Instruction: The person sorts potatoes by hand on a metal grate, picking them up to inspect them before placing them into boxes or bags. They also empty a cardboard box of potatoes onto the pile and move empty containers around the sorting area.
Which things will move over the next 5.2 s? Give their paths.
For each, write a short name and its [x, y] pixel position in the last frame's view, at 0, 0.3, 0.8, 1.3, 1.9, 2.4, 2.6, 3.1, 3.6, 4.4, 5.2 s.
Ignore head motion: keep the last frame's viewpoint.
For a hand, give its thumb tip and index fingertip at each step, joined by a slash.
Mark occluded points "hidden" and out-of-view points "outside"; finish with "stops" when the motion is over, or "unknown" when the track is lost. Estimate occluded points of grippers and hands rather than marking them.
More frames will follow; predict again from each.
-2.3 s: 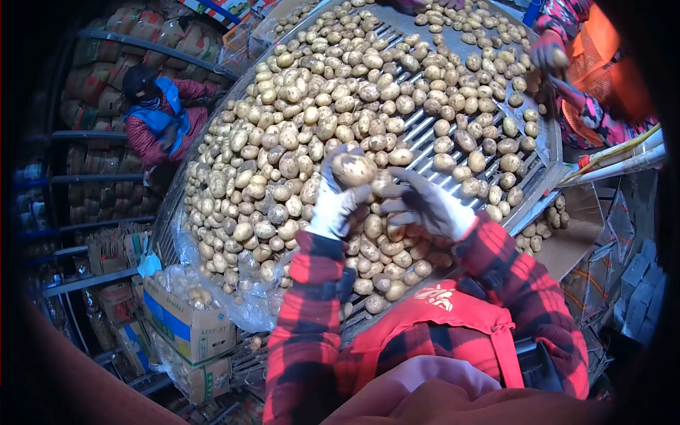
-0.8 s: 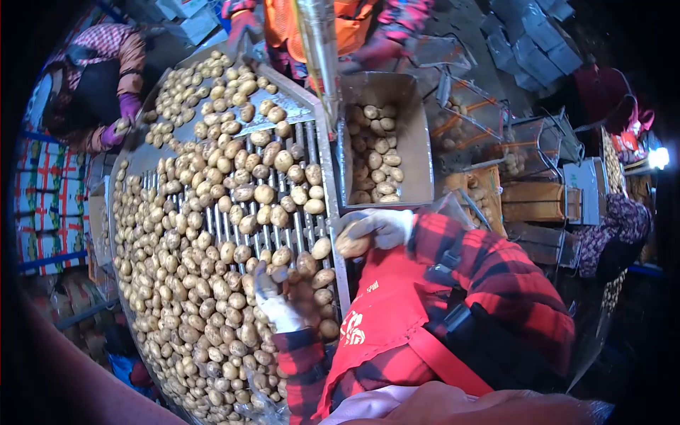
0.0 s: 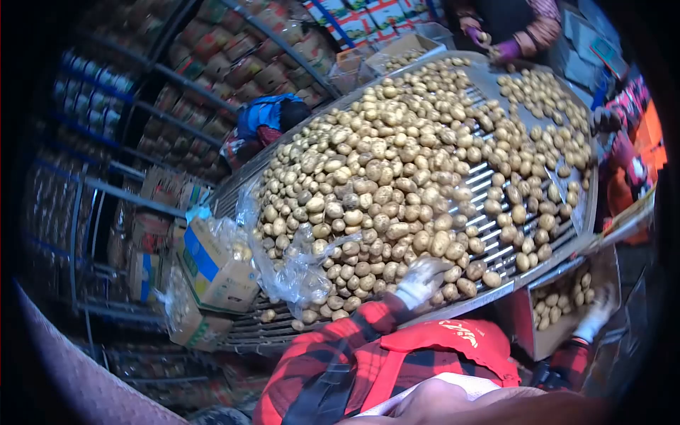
large yellow potato: hidden [389, 110] [389, 110] [389, 110] [451, 160] [394, 167] [431, 165] [441, 206] [456, 234] hidden hidden
left hand: [439, 279]/[445, 269] [379, 272]/[378, 260] [394, 274]/[382, 256] [394, 274]/[383, 257] [395, 273]/[384, 256] [394, 271]/[382, 255] [388, 260]/[378, 246] [431, 197]/[434, 192] [445, 229]/[441, 227] [443, 277]/[448, 269] [460, 188]/[459, 175]
right hand: [603, 298]/[608, 291] [485, 260]/[486, 245] [475, 218]/[473, 202] [398, 148]/[399, 126] [452, 171]/[452, 146] [394, 173]/[390, 153] [421, 174]/[423, 151] [451, 191]/[435, 185] [469, 221]/[449, 218] [576, 263]/[585, 253] [577, 267]/[570, 256]

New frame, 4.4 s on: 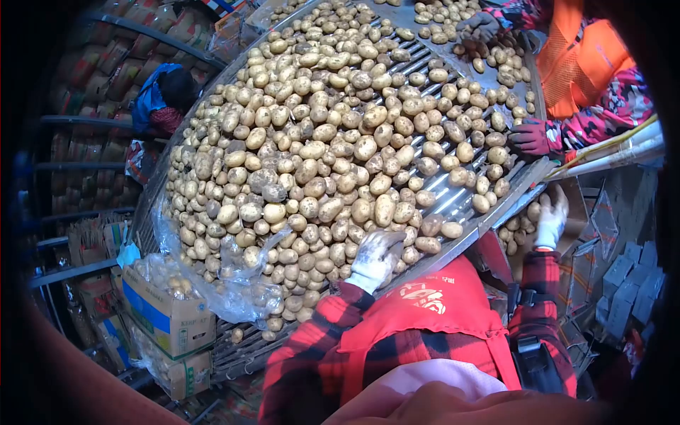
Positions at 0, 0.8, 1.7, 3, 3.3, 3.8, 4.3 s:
pale oval potato: hidden [531, 207] [432, 180] hidden hidden hidden hidden
left hand: [401, 248]/[404, 237] [393, 142]/[388, 127] [422, 171]/[421, 155] [403, 216]/[402, 198] [406, 218]/[405, 199] [406, 217]/[406, 200] [413, 217]/[414, 198]
right hand: [539, 194]/[545, 183] [545, 203]/[534, 192] [440, 192]/[431, 167] [419, 92]/[417, 75] [358, 95]/[347, 84] [293, 81]/[284, 74] [291, 87]/[279, 81]

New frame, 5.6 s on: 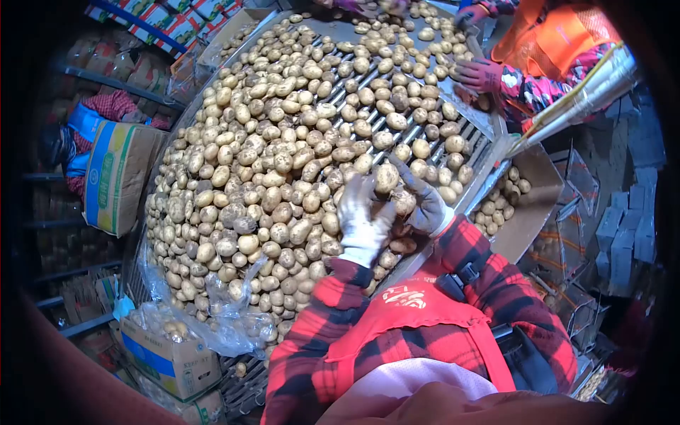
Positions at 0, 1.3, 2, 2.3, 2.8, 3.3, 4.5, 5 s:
left hand: [386, 204]/[368, 181] [358, 236]/[360, 227] [337, 197]/[344, 188] [338, 220]/[342, 205] [366, 202]/[364, 191] [343, 234]/[343, 224] [331, 241]/[334, 238] [320, 238]/[331, 231]
right hand: [392, 210]/[392, 164] [389, 159]/[388, 157] [337, 143]/[322, 136] [325, 121]/[314, 110] [430, 171]/[426, 159] [284, 174]/[271, 156] [284, 208]/[277, 206] [291, 96]/[287, 87]

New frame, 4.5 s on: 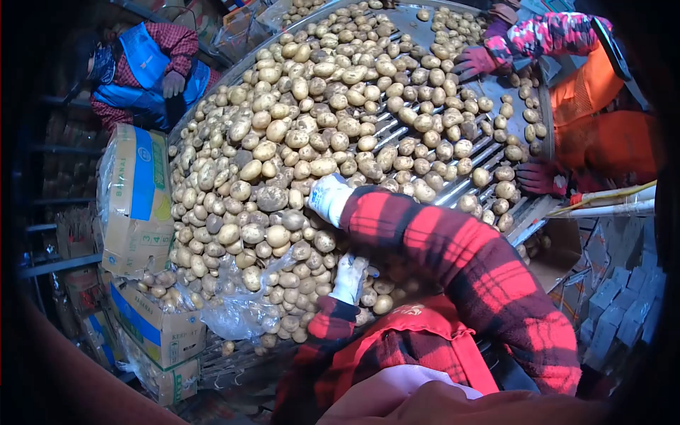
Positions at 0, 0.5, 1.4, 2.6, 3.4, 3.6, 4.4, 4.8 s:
left hand: [367, 255]/[370, 251] [358, 251]/[369, 244] [381, 259]/[389, 245] [378, 218]/[367, 199] [390, 284]/[394, 268] [374, 277]/[377, 260] [332, 169]/[328, 149] [327, 151]/[318, 145]
right hand: [325, 206]/[317, 201] [359, 87]/[357, 76] [539, 252]/[546, 236] [392, 248]/[381, 212] [346, 170]/[325, 153] [336, 162]/[329, 151] [531, 248]/[535, 241] [413, 166]/[408, 148]

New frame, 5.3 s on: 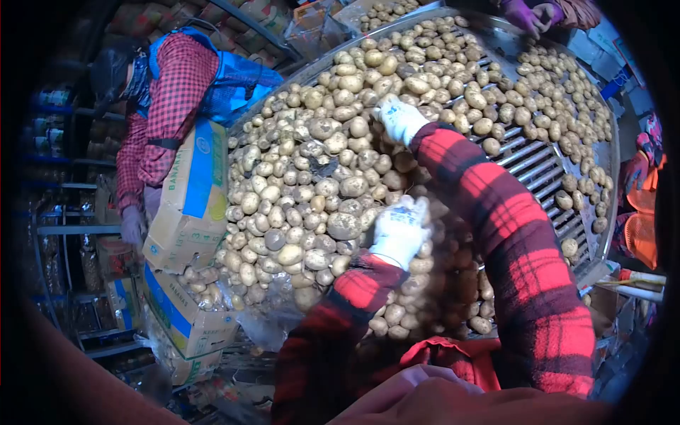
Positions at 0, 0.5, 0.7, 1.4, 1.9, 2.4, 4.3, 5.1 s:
round yellow potato: hidden [463, 266] [511, 328] hidden hidden hidden hidden hidden
large yellow potato: hidden [497, 302] [518, 347] hidden hidden hidden hidden hidden
left hand: [428, 225]/[417, 199] [465, 260]/[465, 243] [508, 327]/[513, 304] [537, 352]/[554, 338] [496, 350]/[515, 339] [430, 281]/[435, 260] [470, 269]/[483, 270] [483, 304]/[487, 285]
right hand: [384, 135]/[376, 117] [498, 290]/[487, 255] [527, 335]/[517, 310] [547, 350]/[546, 335] [615, 328]/[620, 324] [439, 301]/[436, 281] [463, 221]/[456, 200] [483, 253]/[481, 231]

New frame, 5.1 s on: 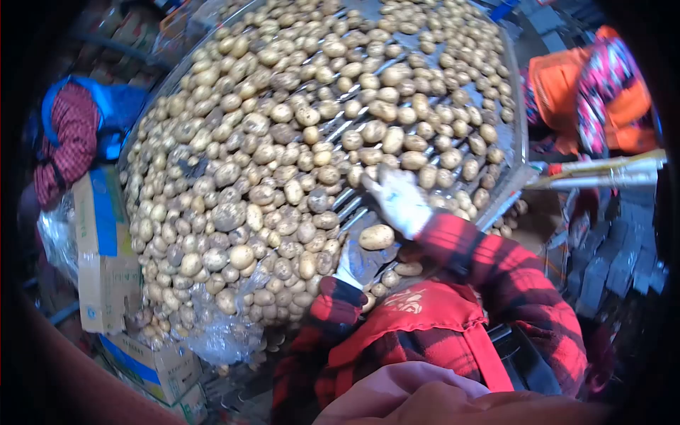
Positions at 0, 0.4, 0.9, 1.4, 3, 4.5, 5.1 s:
smooth oval potato: [376, 237] [358, 244] hidden hidden hidden hidden hidden
left hand: [395, 243]/[392, 223] [382, 240]/[367, 222] [482, 288]/[488, 265] [386, 292]/[387, 279] [411, 299]/[413, 281] [364, 268]/[353, 246] [307, 262]/[294, 246]
right hand: [377, 193]/[368, 173] [384, 230]/[367, 219] [514, 255]/[525, 237] [401, 198]/[395, 187] [526, 287]/[526, 285] [435, 91]/[435, 77] [368, 92]/[363, 77]

